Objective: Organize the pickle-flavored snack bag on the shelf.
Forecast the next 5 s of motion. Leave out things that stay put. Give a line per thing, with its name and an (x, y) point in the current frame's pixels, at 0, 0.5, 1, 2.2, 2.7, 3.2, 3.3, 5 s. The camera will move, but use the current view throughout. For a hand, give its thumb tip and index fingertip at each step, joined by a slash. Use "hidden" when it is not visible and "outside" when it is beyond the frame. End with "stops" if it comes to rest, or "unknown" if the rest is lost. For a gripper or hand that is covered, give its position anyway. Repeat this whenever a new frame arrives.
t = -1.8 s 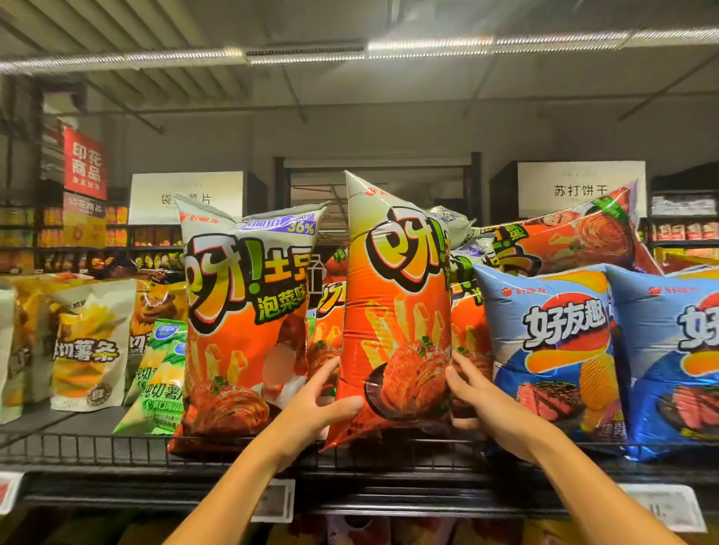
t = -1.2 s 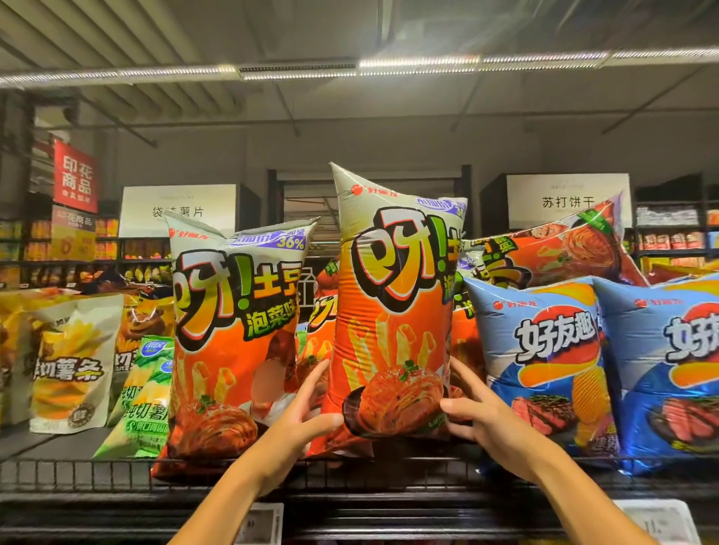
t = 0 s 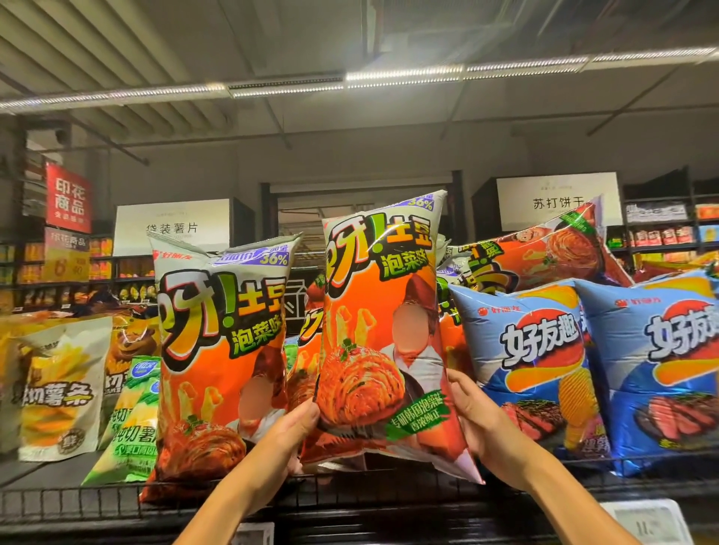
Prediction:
red-orange kimchi-flavor snack bag: (382, 335) (390, 344) (383, 338) (362, 346) (364, 363) (373, 369) (376, 375) (377, 351)
left hand: (322, 404)/(338, 395) (311, 392)/(332, 388) (320, 410)/(333, 407) unknown
right hand: (441, 389)/(427, 376) (435, 394)/(418, 384) (426, 385)/(411, 368) (432, 404)/(422, 340) (403, 416)/(413, 341) (397, 382)/(429, 301) (397, 383)/(430, 306) (432, 355)/(414, 332)

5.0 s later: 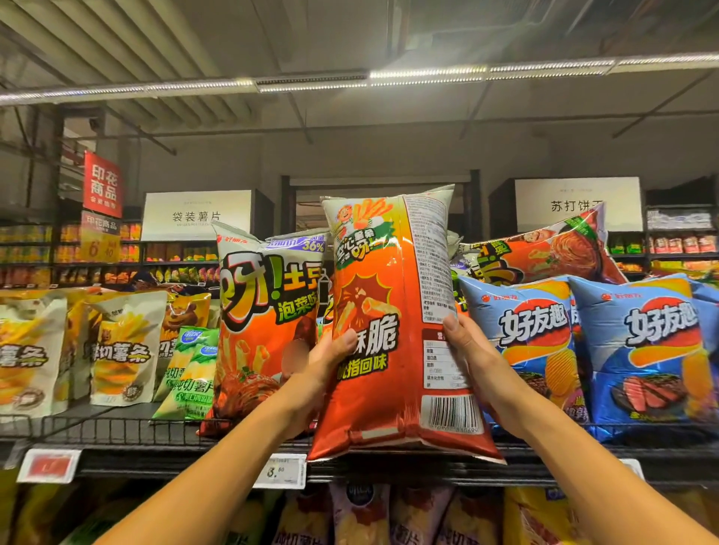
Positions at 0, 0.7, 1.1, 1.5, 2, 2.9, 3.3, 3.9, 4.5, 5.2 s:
red-orange kimchi-flavor snack bag: (395, 324) (393, 325) (395, 329) (405, 322) (402, 303) (409, 291) (389, 281) (406, 286) (396, 327) (401, 329)
left hand: (361, 330)/(348, 330) (355, 372)/(337, 322) (355, 381)/(341, 325) (355, 346)/(336, 317) (410, 348)/(371, 308) (401, 344)/(378, 302) (380, 356)/(363, 307) (363, 331)/(355, 314) (360, 362)/(352, 351) (366, 374)/(357, 352)
right hand: (440, 322)/(427, 310) (444, 379)/(431, 326) (442, 383)/(420, 339) (432, 341)/(432, 322) (458, 340)/(453, 313) (415, 350)/(445, 292) (443, 334)/(451, 296) (428, 345)/(442, 312) (417, 363)/(435, 342) (426, 365)/(443, 337)

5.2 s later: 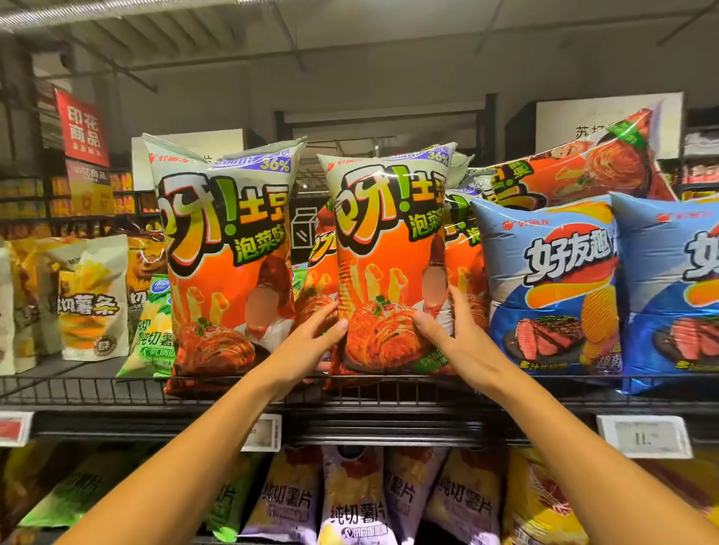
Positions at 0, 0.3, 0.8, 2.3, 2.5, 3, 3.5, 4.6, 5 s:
red-orange kimchi-flavor snack bag: (229, 267) (229, 267) (229, 267) (213, 258) (211, 261) (207, 253) (217, 257) (195, 259) (202, 255)
left hand: (348, 322)/(342, 297) (348, 319)/(337, 298) (321, 340)/(318, 316) (177, 324)/(186, 283) (169, 319)/(182, 282) (170, 330)/(178, 284) (175, 333)/(180, 286) (164, 327)/(180, 285) (168, 306)/(162, 261)
right hand: (421, 310)/(445, 276) (420, 311)/(443, 278) (437, 303)/(459, 268) (211, 324)/(264, 287) (214, 328)/(272, 284) (218, 337)/(275, 281) (226, 344)/(267, 287) (212, 321)/(255, 276) (226, 300)/(242, 278)

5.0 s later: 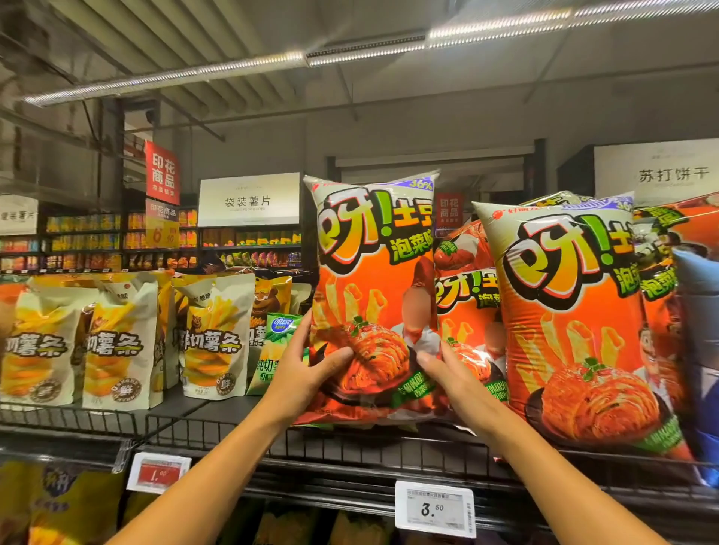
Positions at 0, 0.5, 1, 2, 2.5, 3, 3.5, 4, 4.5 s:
red-orange kimchi-flavor snack bag: (373, 301) (389, 296) (409, 280) (359, 288) (375, 298) (386, 284) (390, 285) (377, 285) (368, 289)
left hand: (354, 356)/(329, 305) (360, 348)/(336, 295) (365, 328)/(332, 291) (339, 340)/(356, 314) (331, 339)/(361, 332) (350, 373)/(358, 334) (354, 365)/(338, 332) (366, 313)/(316, 268) (347, 306)/(333, 275)
right hand: (413, 353)/(406, 327) (422, 369)/(420, 330) (422, 348)/(446, 292) (438, 317)/(450, 283) (442, 340)/(422, 325) (436, 350)/(441, 305) (430, 361)/(431, 318) (405, 371)/(436, 317) (398, 377)/(436, 321)

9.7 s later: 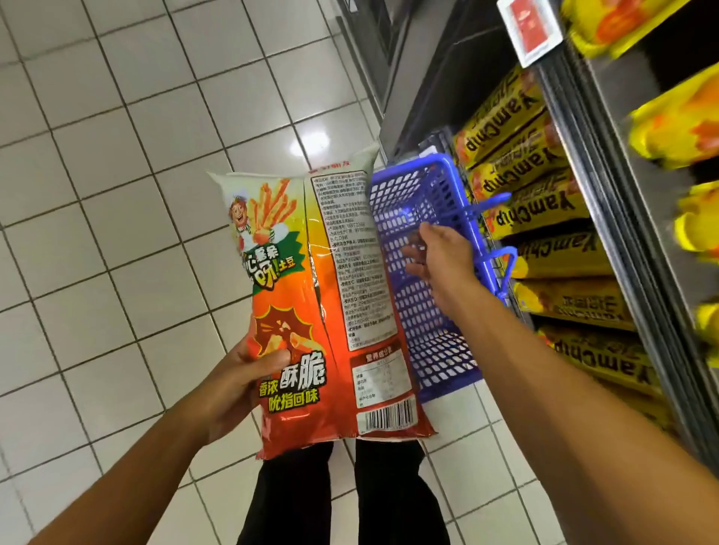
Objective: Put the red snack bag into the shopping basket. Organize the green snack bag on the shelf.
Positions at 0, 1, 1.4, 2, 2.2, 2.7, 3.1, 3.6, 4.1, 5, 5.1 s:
red-orange kimchi-flavor snack bag: (326, 309) (340, 301) (382, 328) (433, 276) (432, 260) (419, 265) (405, 287) (392, 287) (403, 297) stops
blue plastic shopping basket: (425, 279) (443, 281) (417, 282) stops
left hand: (292, 364)/(301, 328) (320, 365)/(324, 331) (386, 375)/(376, 350) (442, 315)/(419, 287) (456, 296)/(434, 267) (441, 289)/(420, 275) (419, 294)/(405, 288) (396, 284)/(392, 287) (356, 316)/(364, 321) unknown
right hand: (421, 223)/(416, 226) (443, 391)/(432, 383) (444, 366)/(425, 336) (447, 320)/(474, 283) (436, 306)/(467, 272) (426, 299)/(429, 279) (421, 310)/(421, 288) (408, 291)/(415, 276) (405, 307)/(419, 285) unknown

